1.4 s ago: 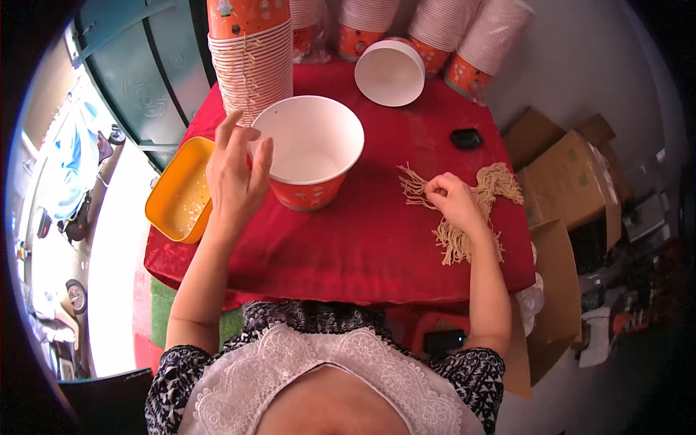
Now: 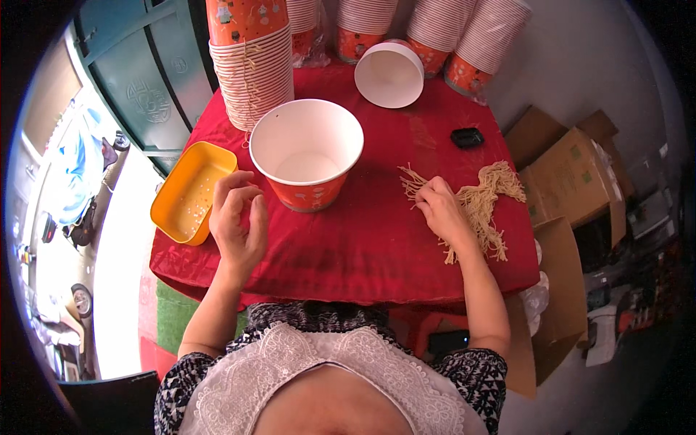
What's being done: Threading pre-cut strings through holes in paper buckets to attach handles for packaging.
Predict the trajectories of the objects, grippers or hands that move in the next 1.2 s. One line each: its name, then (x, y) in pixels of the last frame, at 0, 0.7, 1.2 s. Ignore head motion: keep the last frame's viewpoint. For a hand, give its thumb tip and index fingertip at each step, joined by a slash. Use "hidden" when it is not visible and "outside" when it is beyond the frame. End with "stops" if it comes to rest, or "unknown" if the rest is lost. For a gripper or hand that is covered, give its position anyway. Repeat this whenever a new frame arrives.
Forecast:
single beige string: hidden (394, 216) (402, 235)
left hand: (256, 197)/(256, 193) (312, 212)/(315, 246) (325, 227)/(320, 242)
right hand: (421, 203)/(422, 199) (341, 227)/(347, 226) (333, 239)/(340, 236)

